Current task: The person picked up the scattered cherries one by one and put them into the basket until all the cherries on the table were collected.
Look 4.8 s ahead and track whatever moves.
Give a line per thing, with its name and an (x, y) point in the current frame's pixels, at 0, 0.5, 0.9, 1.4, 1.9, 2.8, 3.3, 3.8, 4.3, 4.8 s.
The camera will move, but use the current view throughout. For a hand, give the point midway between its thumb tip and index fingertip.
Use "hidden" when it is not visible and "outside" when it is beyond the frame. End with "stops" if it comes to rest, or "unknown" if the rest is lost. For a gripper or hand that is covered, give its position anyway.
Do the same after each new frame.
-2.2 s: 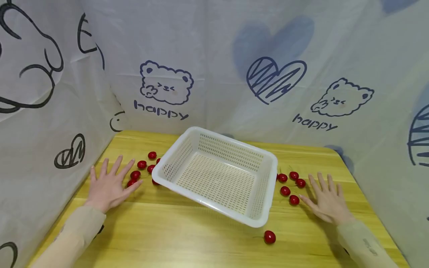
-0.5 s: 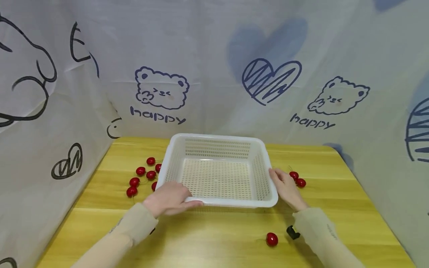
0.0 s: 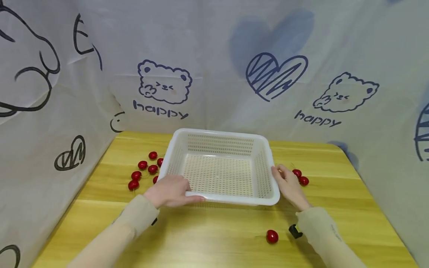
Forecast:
red cherry: (272, 236) (272, 236) (272, 236) (272, 236) (270, 238) (283, 225) (283, 204) (260, 163) (239, 140) (234, 150)
right hand: (266, 168) (273, 187) (262, 210) (257, 235) (261, 236) (270, 224) (269, 203) (247, 166) (231, 145) (229, 154)

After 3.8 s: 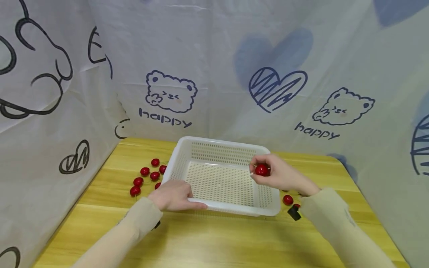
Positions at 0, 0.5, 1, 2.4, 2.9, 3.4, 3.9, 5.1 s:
red cherry: (262, 170) (242, 148) (236, 158) (231, 172) stops
right hand: (249, 174) (233, 152) (231, 161) (237, 165) (257, 156) (293, 172) (298, 191) (294, 196)

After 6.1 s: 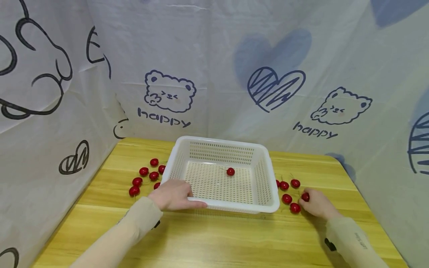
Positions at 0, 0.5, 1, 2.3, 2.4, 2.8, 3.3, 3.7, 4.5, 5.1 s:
red cherry: (305, 197) (305, 191) (300, 176) (246, 138) (244, 137) (239, 138) (238, 148) (239, 150) (242, 154) (244, 171)
right hand: (295, 196) (293, 192) (286, 178) (240, 143) (238, 142) (233, 145) (232, 152) (232, 154) (236, 157) (234, 152)

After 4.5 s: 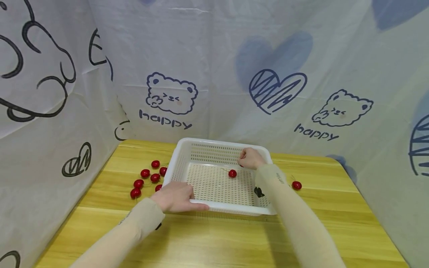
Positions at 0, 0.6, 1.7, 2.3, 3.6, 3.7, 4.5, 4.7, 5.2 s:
red cherry: (243, 156) (246, 173) stops
right hand: (237, 159) (235, 154) (275, 158) (290, 179) (284, 207) (283, 207) (284, 210) (285, 211) (287, 212)

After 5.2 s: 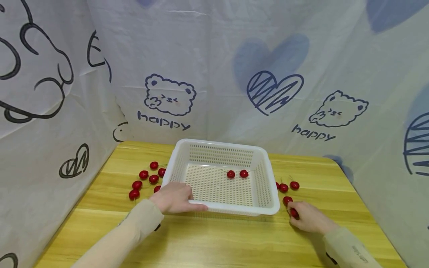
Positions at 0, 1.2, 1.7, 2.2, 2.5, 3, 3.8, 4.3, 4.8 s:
red cherry: (294, 214) (298, 200) (302, 187) (293, 171) (284, 165) (268, 150) (248, 142) (242, 148) (241, 153)
right hand: (286, 212) (284, 199) (286, 186) (279, 170) (271, 163) (256, 149) (240, 142) (234, 148) (234, 154)

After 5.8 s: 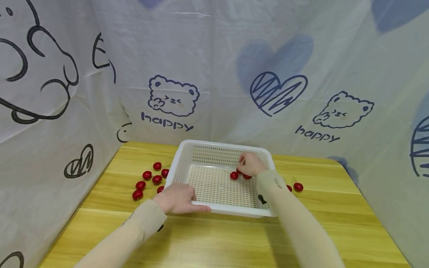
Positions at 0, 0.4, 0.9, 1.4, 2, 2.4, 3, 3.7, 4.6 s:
right hand: (236, 163) (235, 160) (238, 149) (257, 152) (286, 168) (292, 185) (285, 197) (285, 202) (282, 202)

